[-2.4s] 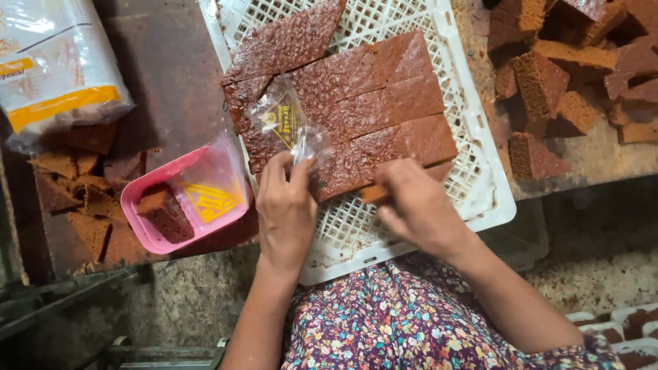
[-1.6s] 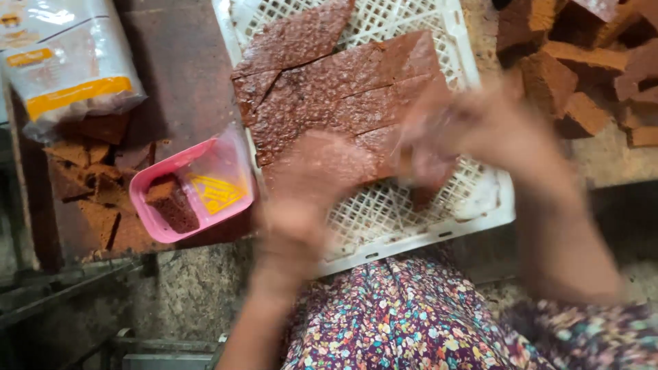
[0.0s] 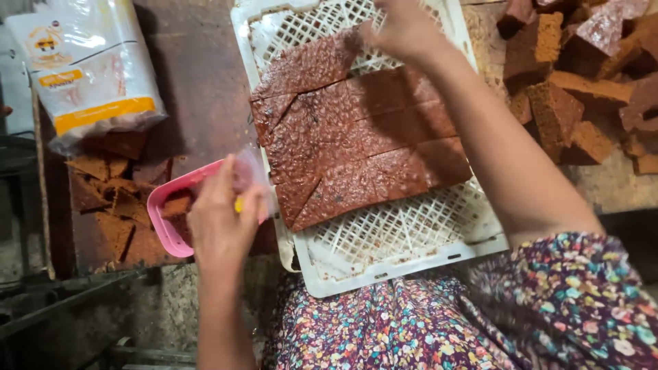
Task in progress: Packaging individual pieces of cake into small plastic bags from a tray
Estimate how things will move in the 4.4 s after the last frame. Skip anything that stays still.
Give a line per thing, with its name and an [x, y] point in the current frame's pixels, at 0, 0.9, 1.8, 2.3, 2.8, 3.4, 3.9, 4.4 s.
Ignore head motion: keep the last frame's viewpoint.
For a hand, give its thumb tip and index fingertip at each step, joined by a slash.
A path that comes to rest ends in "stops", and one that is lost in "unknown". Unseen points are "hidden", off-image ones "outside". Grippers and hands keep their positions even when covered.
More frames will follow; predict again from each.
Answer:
triangular brown cake piece: [350, 43] [408, 166] [336, 171] [295, 124] hidden hidden hidden hidden
triangular brown cake piece: [272, 80] [272, 80] [272, 80] [272, 80] [272, 80] [342, 150] [321, 154] hidden
triangular brown cake piece: [298, 58] [298, 58] [298, 58] [298, 58] [298, 58] [298, 58] [298, 58] [315, 62]
small clear bag with yellow print: [247, 185] [276, 134] [260, 143] [292, 118] hidden hidden hidden hidden
small clear bag with yellow print: hidden hidden hidden hidden [248, 182] [226, 168] [327, 165] hidden
left hand: [256, 190]/[244, 157] [308, 189]/[315, 137] [319, 202]/[308, 140] [320, 199]/[318, 139] [247, 198]/[235, 159] [268, 187]/[271, 149] [339, 199]/[363, 166] [242, 193]/[237, 185]
right hand: [367, 46]/[331, 3] [402, 166]/[420, 137] [339, 189]/[345, 164] [334, 193]/[320, 173] [312, 58]/[267, 8] [352, 168]/[321, 133] [336, 124]/[331, 122] [303, 57]/[303, 33]

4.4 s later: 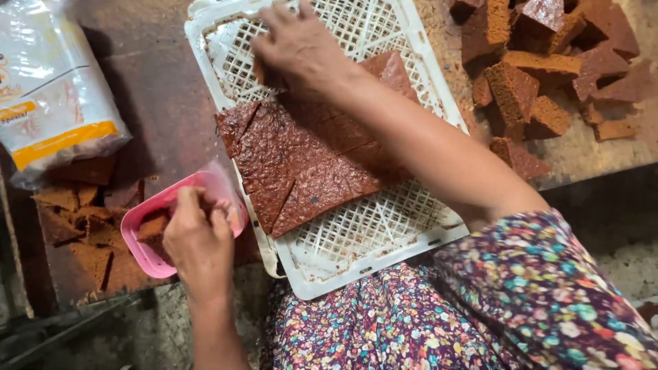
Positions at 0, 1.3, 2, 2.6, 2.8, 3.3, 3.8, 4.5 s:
triangular brown cake piece: hidden [271, 83] [321, 199] hidden hidden hidden hidden hidden
triangular brown cake piece: [233, 122] [233, 122] [233, 122] [233, 122] [229, 138] [311, 189] [291, 195] hidden
triangular brown cake piece: [257, 129] [257, 129] [257, 129] [257, 129] [257, 129] [257, 129] [257, 129] [245, 135]
small clear bag with yellow print: hidden [207, 196] [209, 177] hidden hidden hidden hidden hidden
small clear bag with yellow print: hidden hidden hidden [215, 200] [212, 192] [197, 192] [271, 182] hidden
left hand: [217, 206]/[210, 199] [227, 208]/[218, 180] [247, 198]/[245, 161] [216, 206]/[197, 173] [220, 208]/[212, 186] [248, 206]/[236, 163] [281, 197]/[258, 160] [230, 196]/[214, 175]
right hand: [261, 63]/[257, 39] [291, 78]/[276, 52] [350, 217]/[322, 187] [243, 66]/[225, 33] [241, 129]/[201, 130] [326, 201]/[308, 175] [287, 203]/[306, 173] [264, 137]/[246, 106]

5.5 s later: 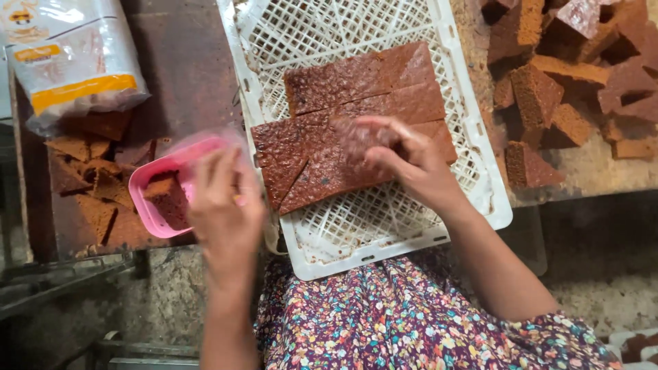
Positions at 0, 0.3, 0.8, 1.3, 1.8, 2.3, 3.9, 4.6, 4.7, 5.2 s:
triangular brown cake piece: [365, 142] [330, 168] hidden hidden hidden hidden hidden hidden hidden hidden
triangular brown cake piece: [269, 138] [269, 138] [269, 138] [341, 127] [325, 163] [311, 156] hidden hidden hidden hidden
triangular brown cake piece: [281, 179] [281, 179] [281, 179] [281, 179] [281, 179] [281, 179] [281, 179] [295, 182] [286, 180] [289, 138]
triangular brown cake piece: [305, 189] [305, 189] [305, 189] [305, 189] [305, 189] [305, 189] [305, 189] [305, 189] [303, 192] [296, 199]
small clear bag with yellow print: [218, 152] [280, 150] hidden hidden hidden hidden hidden hidden hidden hidden
small clear bag with yellow print: hidden hidden [229, 169] [226, 167] [226, 165] [317, 162] hidden hidden hidden hidden
small clear bag with yellow print: hidden hidden hidden hidden hidden hidden [226, 162] [211, 167] [251, 155] [290, 138]
left hand: [240, 179]/[241, 145] [312, 189]/[309, 142] [239, 163]/[213, 135] [238, 179]/[230, 159] [216, 181]/[224, 168] [349, 216]/[362, 178] [239, 171]/[213, 137] [250, 184]/[237, 151] [291, 175]/[243, 139] [322, 185]/[329, 155]
right hand: [364, 161]/[355, 123] [332, 186]/[328, 156] [296, 49]/[308, 53] [328, 155]/[329, 104] [345, 174]/[337, 144] [316, 138]/[323, 125] [350, 108]/[322, 48] [313, 193]/[292, 162] [295, 192]/[294, 161] [287, 155]/[298, 127]

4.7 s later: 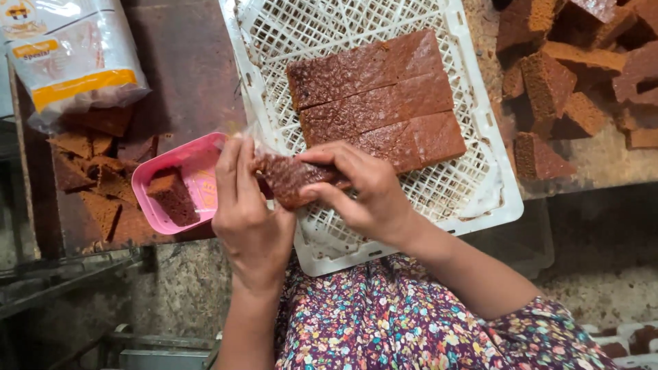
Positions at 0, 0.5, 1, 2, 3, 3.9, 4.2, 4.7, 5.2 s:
large white and yellow plastic package: [74, 51] [74, 51] [74, 51] [74, 51] [74, 51] [74, 51] [74, 51] [74, 51] [49, 19]
triangular brown cake piece: [293, 178] [296, 134] hidden hidden hidden hidden hidden hidden hidden
triangular brown cake piece: [303, 76] [303, 76] [303, 76] [303, 76] [334, 183] [366, 179] [389, 162] [348, 145] hidden
small clear bag with yellow print: [257, 152] [297, 134] hidden hidden hidden hidden hidden hidden hidden
small clear bag with yellow print: hidden [215, 182] [226, 161] hidden hidden hidden hidden hidden hidden
small clear bag with yellow print: hidden hidden hidden hidden [276, 151] [330, 132] [338, 121] [333, 127] hidden
left hand: [297, 172]/[248, 136] [329, 182]/[337, 151] [240, 164]/[227, 152] [257, 152]/[203, 116] [300, 153]/[288, 146] [318, 174]/[321, 130] [371, 174]/[382, 143] [385, 189]/[399, 177] [137, 60]/outside
right hand: [302, 190]/[301, 158] [293, 152]/[304, 122] [301, 213]/[278, 177] [342, 12]/outside [315, 188]/[315, 164] [386, 198]/[375, 167] [375, 167]/[384, 154] [341, 148]/[325, 141] outside

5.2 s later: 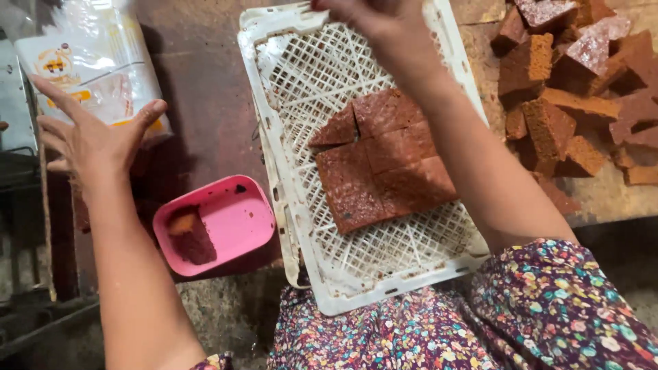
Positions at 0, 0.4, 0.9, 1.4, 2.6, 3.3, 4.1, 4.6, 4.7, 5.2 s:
large white and yellow plastic package: [93, 77] [86, 68] [100, 64] [102, 59] [66, 62] [78, 74] [88, 81] stops
small clear bag with yellow print: hidden hidden hidden [174, 61] [174, 61] [199, 94] [321, 153] [320, 199] [312, 189] [287, 194]
left hand: [165, 106]/[32, 84] [152, 125]/[53, 59] [128, 151]/[100, 78] [145, 135]/[32, 70] [192, 50]/outside [198, 65]/[198, 18] [206, 150]/[209, 143] [306, 189]/[282, 195] [291, 185]/[288, 179] [290, 192]/[283, 174]
right hand: [308, 16]/[300, 5] [224, 42]/[221, 31] outside outside outside [230, 105]/[229, 96] [341, 152]/[313, 125] [354, 124]/[331, 108] [351, 136]/[331, 119] [352, 139]/[343, 118]

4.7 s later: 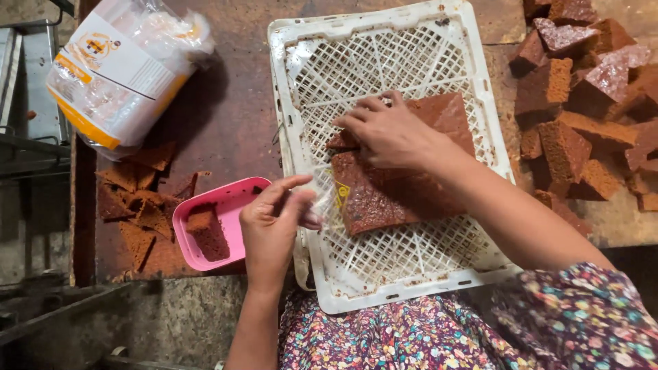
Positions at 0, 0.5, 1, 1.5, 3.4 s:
large white and yellow plastic package: [123, 77] [123, 77] [123, 77] [123, 77] [115, 61]
triangular brown cake piece: [347, 139] [349, 139] [399, 178] [406, 248] hidden
small clear bag with yellow print: [331, 195] [306, 199] [278, 185] [377, 211] hidden
left hand: [308, 190]/[305, 184] [306, 197]/[301, 179] [311, 186]/[290, 169] [390, 209]/[387, 212] [204, 93]/[178, 35]
right hand: [366, 146]/[348, 128] [368, 149]/[360, 128] [418, 180]/[401, 160] [389, 224]/[381, 230] outside

